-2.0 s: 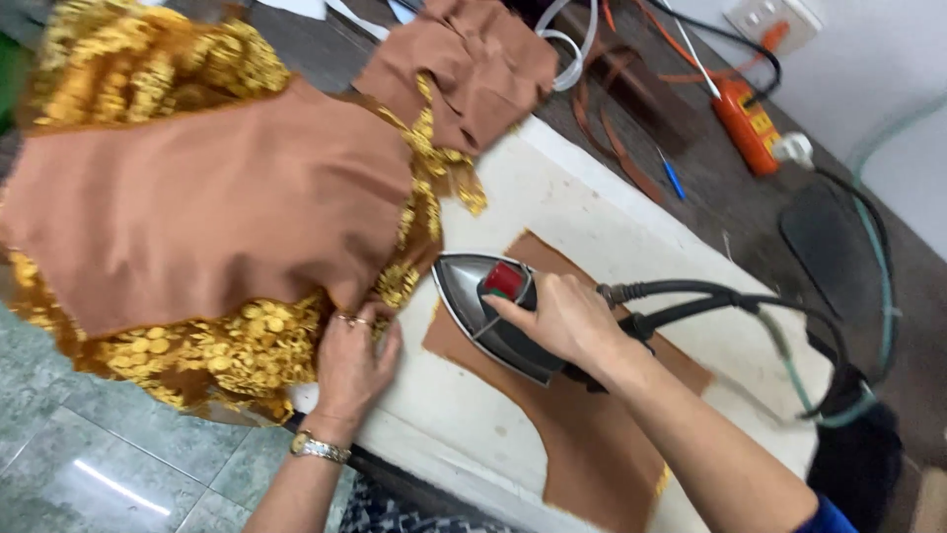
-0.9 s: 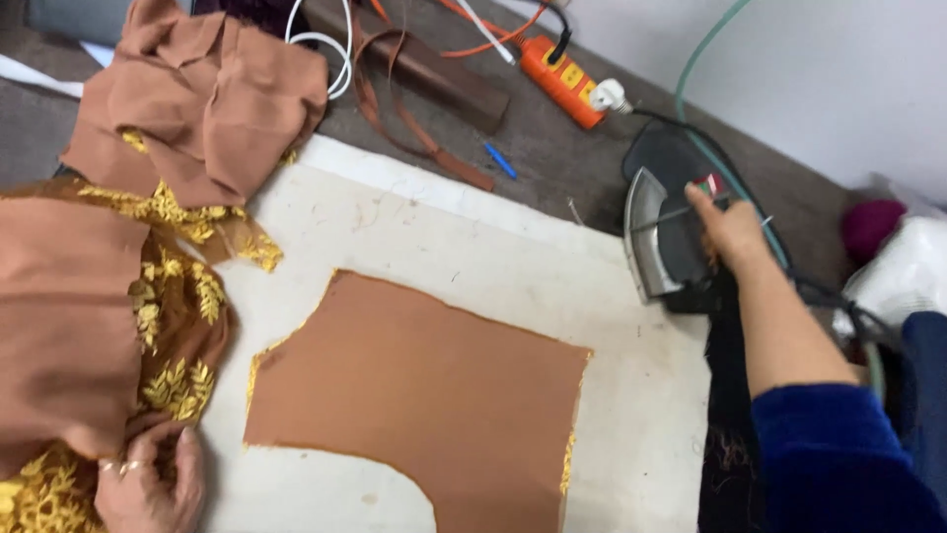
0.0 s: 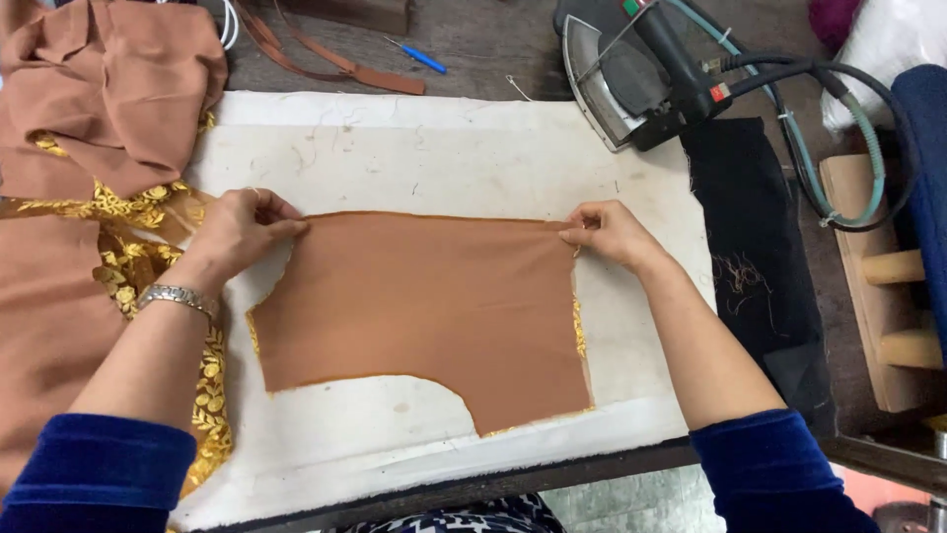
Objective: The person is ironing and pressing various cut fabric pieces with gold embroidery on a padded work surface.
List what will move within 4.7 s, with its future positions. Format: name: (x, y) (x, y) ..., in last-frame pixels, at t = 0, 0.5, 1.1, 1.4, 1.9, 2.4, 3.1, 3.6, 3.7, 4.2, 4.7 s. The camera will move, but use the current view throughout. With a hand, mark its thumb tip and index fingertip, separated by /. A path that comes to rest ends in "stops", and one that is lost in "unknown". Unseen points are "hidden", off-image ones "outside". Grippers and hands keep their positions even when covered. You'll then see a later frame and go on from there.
brown bodice panel with gold embroidery: (429, 303) (452, 148) (440, 270) (451, 302) (447, 311) stops
left hand: (299, 230)/(293, 221) (198, 191)/(172, 178) (308, 380)/(309, 368) (311, 408)/(308, 375) (424, 350)/(401, 299) (447, 394)/(467, 372) (473, 359)/(456, 303) (369, 290)/(333, 243) (371, 292)/(337, 242) (380, 289)/(353, 237) (336, 297)/(309, 250)
right hand: (562, 241)/(560, 232) (719, 185)/(718, 181) (592, 332)/(584, 323) (595, 354)/(581, 328) (496, 329)/(495, 283) (562, 368)/(548, 362) (451, 342)/(446, 290) (512, 285)/(514, 239) (513, 283)/(513, 239) (483, 257)/(479, 210) (656, 75)/(680, 34)

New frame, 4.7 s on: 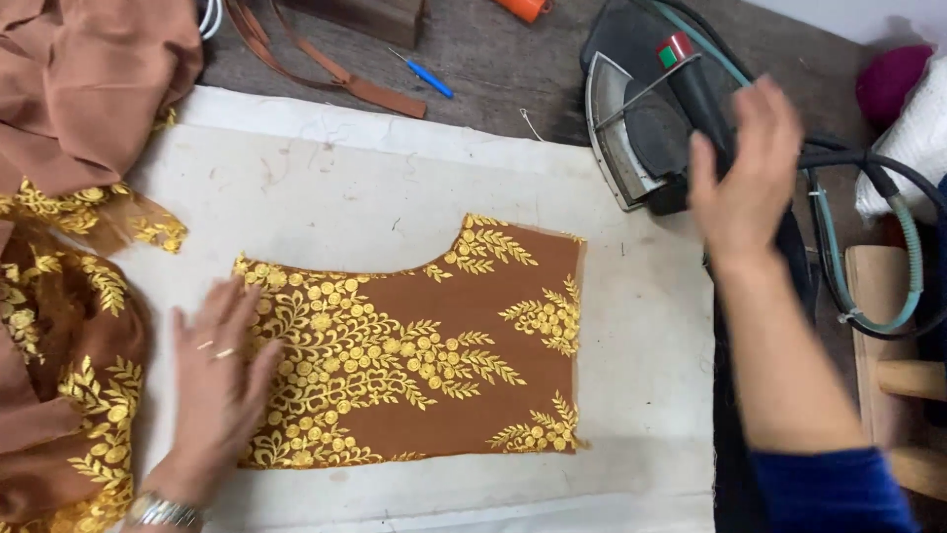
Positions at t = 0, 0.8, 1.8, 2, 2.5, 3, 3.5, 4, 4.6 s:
black and silver steam iron: (661, 130) (638, 191) (405, 379) (363, 379) (375, 372) (353, 369) (278, 382) (342, 368) (354, 363)
left hand: (279, 345)/(256, 285) (183, 474)/(161, 450) (201, 337)/(184, 335) (205, 334)/(177, 324) (213, 337)/(208, 333) (216, 336)/(182, 326) (130, 348)/(134, 344) (203, 359)/(191, 363) (199, 355)/(179, 361)
right hand: (691, 141)/(726, 100) (634, 120)/(654, 189) (368, 376)/(406, 385) (323, 380)/(366, 381) (333, 370)/(375, 376) (312, 365)/(364, 374) (220, 388)/(295, 380) (298, 370)/(356, 377) (312, 362)/(367, 371)

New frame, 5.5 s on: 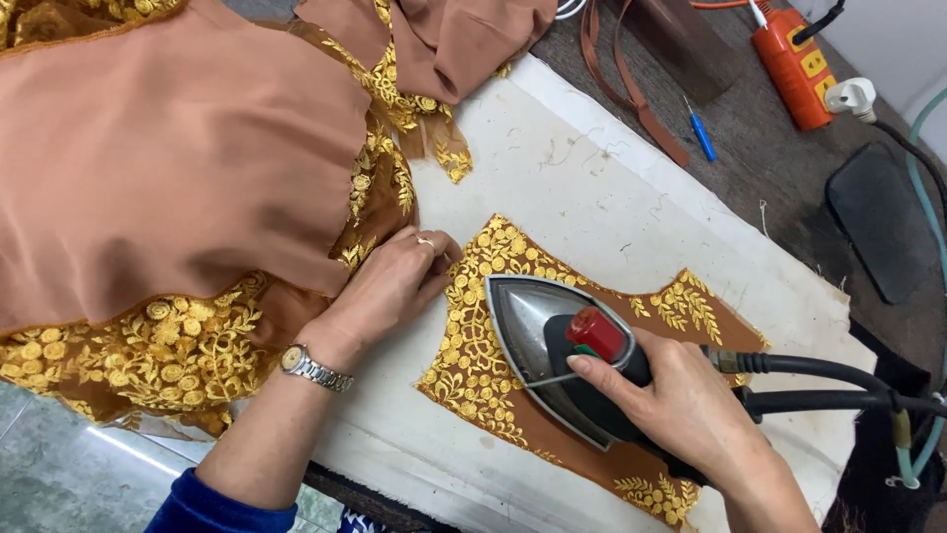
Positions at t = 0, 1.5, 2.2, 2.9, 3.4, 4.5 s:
black and silver steam iron: (582, 366) (716, 353) (721, 409) (739, 444) (579, 461) outside
left hand: (451, 279)/(448, 270) (421, 292)/(417, 282) (441, 298)/(433, 286) (400, 393)/(397, 380) (389, 385)/(385, 385) (392, 352)/(387, 352)
right hand: (576, 361)/(613, 383) (715, 310)/(754, 363) (732, 383)/(742, 392) (762, 428)/(766, 437) (535, 520)/(595, 490) outside

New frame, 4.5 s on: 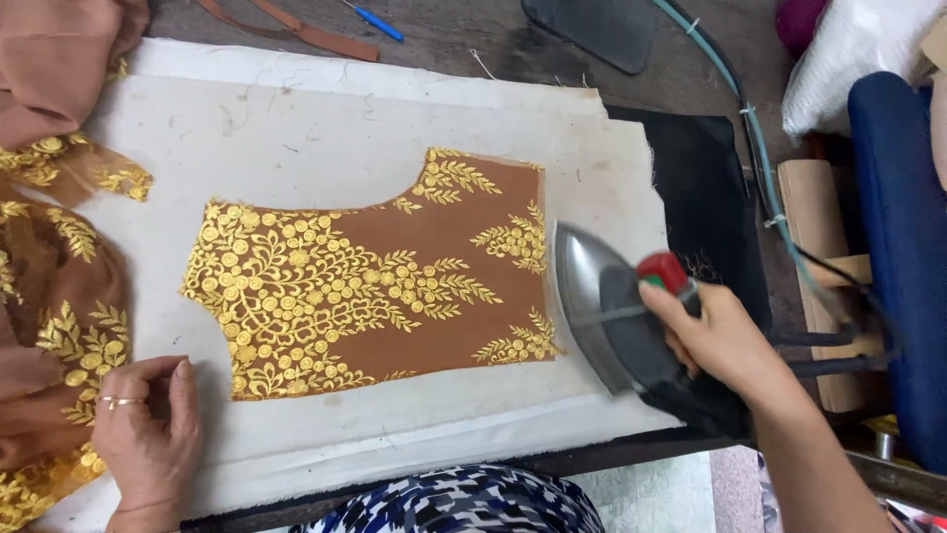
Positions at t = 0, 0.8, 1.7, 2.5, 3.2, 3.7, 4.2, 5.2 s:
black and silver steam iron: (644, 329) (538, 327) (626, 60) stops
brown bodice panel with gold embroidery: (382, 284) (382, 284) (382, 284) (382, 284) (382, 284) (392, 229) outside outside
right hand: (641, 291)/(672, 334) (521, 291)/(551, 315) outside/(643, 13) (546, 379)/(546, 336) (534, 346)/(528, 335) (584, 198)/(570, 194) outside outside

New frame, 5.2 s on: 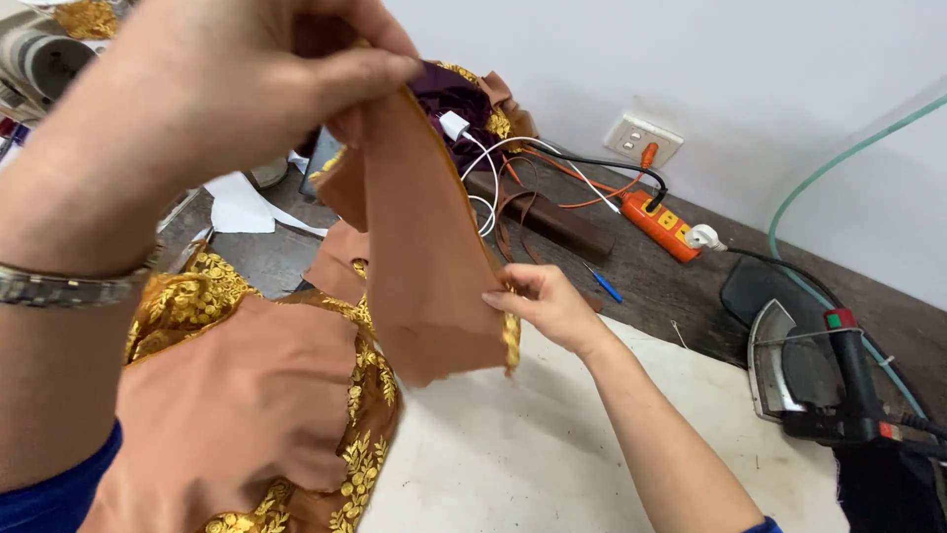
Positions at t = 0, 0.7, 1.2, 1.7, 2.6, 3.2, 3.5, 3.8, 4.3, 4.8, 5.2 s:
brown bodice panel with gold embroidery: (422, 244) (403, 247) (412, 260) (357, 234) (405, 213) (450, 186) (448, 244) stops
brown bodice panel with gold embroidery: (229, 407) (229, 407) (229, 407) (229, 407) (229, 407) (229, 407) (229, 407) (229, 407) (229, 407) (186, 440) (442, 447)
left hand: (402, 65)/(401, 84) (443, 124)/(447, 144) (267, 94)/(276, 115) (312, 52)/(313, 57) (256, 82)/(260, 80) (305, 167)/(309, 165) (286, 310)/(291, 282) outside outside (76, 531)/outside (499, 510)/(511, 499)
right hand: (484, 297)/(482, 298) (472, 300)/(466, 275) (446, 315)/(443, 286) (492, 307)/(485, 302) (575, 217)/(573, 224) (560, 240)/(559, 227) (523, 341)/(529, 313) (428, 416)/(423, 404) outside (288, 498)/(275, 486) (519, 518)/(499, 499)

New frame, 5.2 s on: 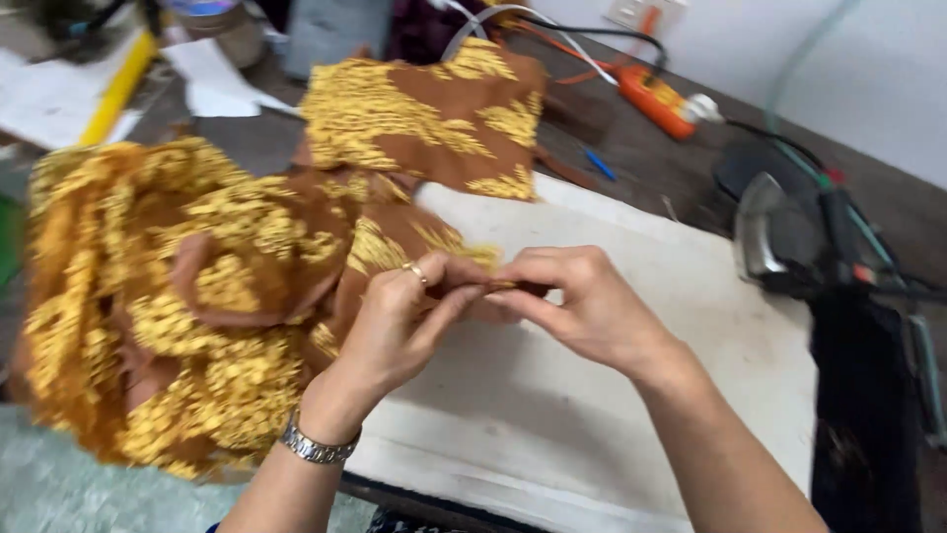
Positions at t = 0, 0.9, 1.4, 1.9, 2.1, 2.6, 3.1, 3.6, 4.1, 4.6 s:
brown bodice panel with gold embroidery: (429, 274) (665, 339) (622, 296) (575, 324) (552, 348) (567, 354) stops
left hand: (479, 293)/(490, 282) (523, 282)/(540, 278) (504, 319)/(523, 306) (473, 354)/(480, 337) (452, 391)/(465, 365) (592, 362)/(605, 333) (504, 252)/(491, 239) (620, 357)/(618, 309) (582, 300)/(575, 258) (524, 311)/(515, 264)
right hand: (497, 295)/(478, 279) (897, 325)/(890, 322) (779, 393)/(777, 390) (693, 413)/(689, 404) (685, 440)/(678, 430) (654, 364)/(666, 329) (657, 351)/(677, 324) (614, 336)/(625, 306) (608, 341)/(622, 309) (622, 348)/(635, 314)

